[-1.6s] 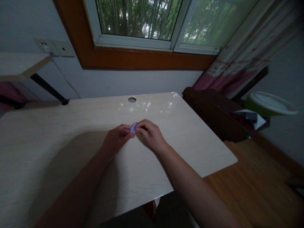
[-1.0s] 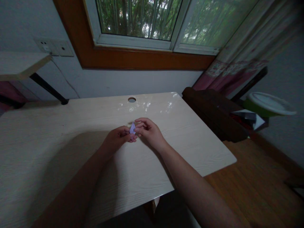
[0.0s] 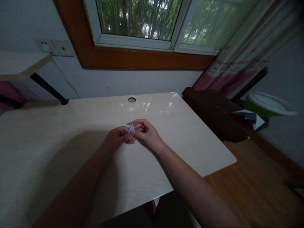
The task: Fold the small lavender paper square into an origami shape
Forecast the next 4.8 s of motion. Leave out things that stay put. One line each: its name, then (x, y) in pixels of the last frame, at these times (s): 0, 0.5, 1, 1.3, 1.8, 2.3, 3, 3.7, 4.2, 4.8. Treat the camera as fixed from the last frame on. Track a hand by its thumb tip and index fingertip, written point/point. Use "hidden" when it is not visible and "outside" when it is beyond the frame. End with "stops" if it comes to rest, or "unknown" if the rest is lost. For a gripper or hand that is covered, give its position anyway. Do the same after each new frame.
folded lavender paper: (131, 130) (133, 129) (135, 127) (136, 125) (134, 127) stops
left hand: (134, 134)/(132, 136) (135, 133)/(132, 137) (134, 133)/(131, 135) (132, 132)/(131, 133) (133, 131)/(134, 135) (134, 132)/(135, 135) (132, 132)/(133, 133) (133, 132)/(134, 132) (134, 133)/(133, 130) (134, 133)/(132, 127)
right hand: (133, 133)/(134, 123) (135, 128)/(138, 121) (138, 125)/(143, 119) (140, 123)/(144, 119) (137, 125)/(140, 119) (137, 126)/(139, 119) (134, 129)/(136, 121) stops

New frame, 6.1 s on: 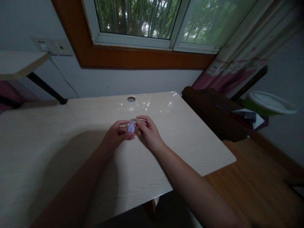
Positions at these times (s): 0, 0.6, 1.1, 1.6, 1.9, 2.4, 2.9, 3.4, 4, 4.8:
left hand: (133, 133)/(130, 124) (134, 134)/(129, 122) (134, 134)/(129, 122) (134, 132)/(132, 135) (133, 132)/(132, 137) (133, 134)/(132, 138) (132, 134)/(129, 139) (131, 136)/(128, 139) (131, 135)/(128, 139) (129, 128)/(128, 130)
right hand: (138, 122)/(137, 118) (134, 128)/(136, 121) (138, 124)/(141, 119) (134, 127)/(136, 120) (134, 127)/(138, 118) (135, 127)/(138, 115) (137, 124)/(139, 116) (136, 126)/(139, 117) (133, 128)/(135, 119) (134, 128)/(132, 123)

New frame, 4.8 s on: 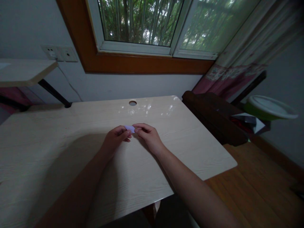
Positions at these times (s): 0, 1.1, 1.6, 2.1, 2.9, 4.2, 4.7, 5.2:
folded lavender paper: (130, 129) (129, 130) (129, 130) (130, 131) (129, 133) (130, 136) (132, 134) (134, 133)
right hand: (136, 131)/(133, 127) (133, 132)/(132, 129) (133, 132)/(132, 129) (133, 134)/(132, 131) (133, 134)/(131, 134) (134, 136)/(131, 135) (133, 135)/(131, 132) (133, 135)/(133, 131)

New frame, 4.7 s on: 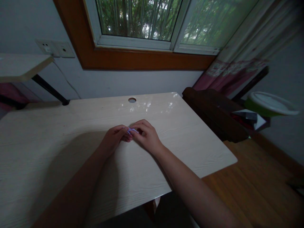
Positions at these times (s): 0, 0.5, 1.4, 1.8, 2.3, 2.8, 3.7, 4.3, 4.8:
left hand: (129, 128)/(131, 133) (129, 129)/(131, 134) (132, 134)/(134, 140) (134, 135)/(130, 133) (132, 134)/(128, 124) (130, 132)/(132, 130) (130, 132)/(130, 130) (131, 132)/(131, 131) (130, 129)/(125, 127)
right hand: (132, 132)/(130, 129) (133, 132)/(133, 128) (135, 132)/(137, 123) (133, 132)/(136, 129) (133, 133)/(133, 126) (134, 130)/(135, 128) (134, 130)/(133, 130) stops

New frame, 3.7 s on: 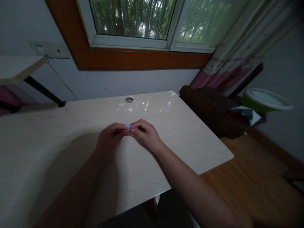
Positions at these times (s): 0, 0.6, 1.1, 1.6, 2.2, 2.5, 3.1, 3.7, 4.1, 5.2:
right hand: (131, 130)/(131, 130) (131, 129)/(130, 131) (130, 131)/(130, 132) (129, 130)/(130, 130) (130, 130)/(131, 128) (131, 128)/(133, 127) stops

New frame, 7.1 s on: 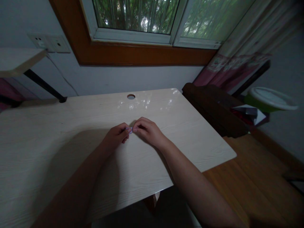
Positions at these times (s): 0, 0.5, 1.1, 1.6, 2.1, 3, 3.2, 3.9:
right hand: (134, 129)/(134, 130) (135, 124)/(136, 125) (133, 126)/(135, 123) (134, 124)/(136, 122) (133, 127)/(133, 121) (133, 126)/(133, 122) (132, 126)/(131, 127) (132, 126)/(132, 126)

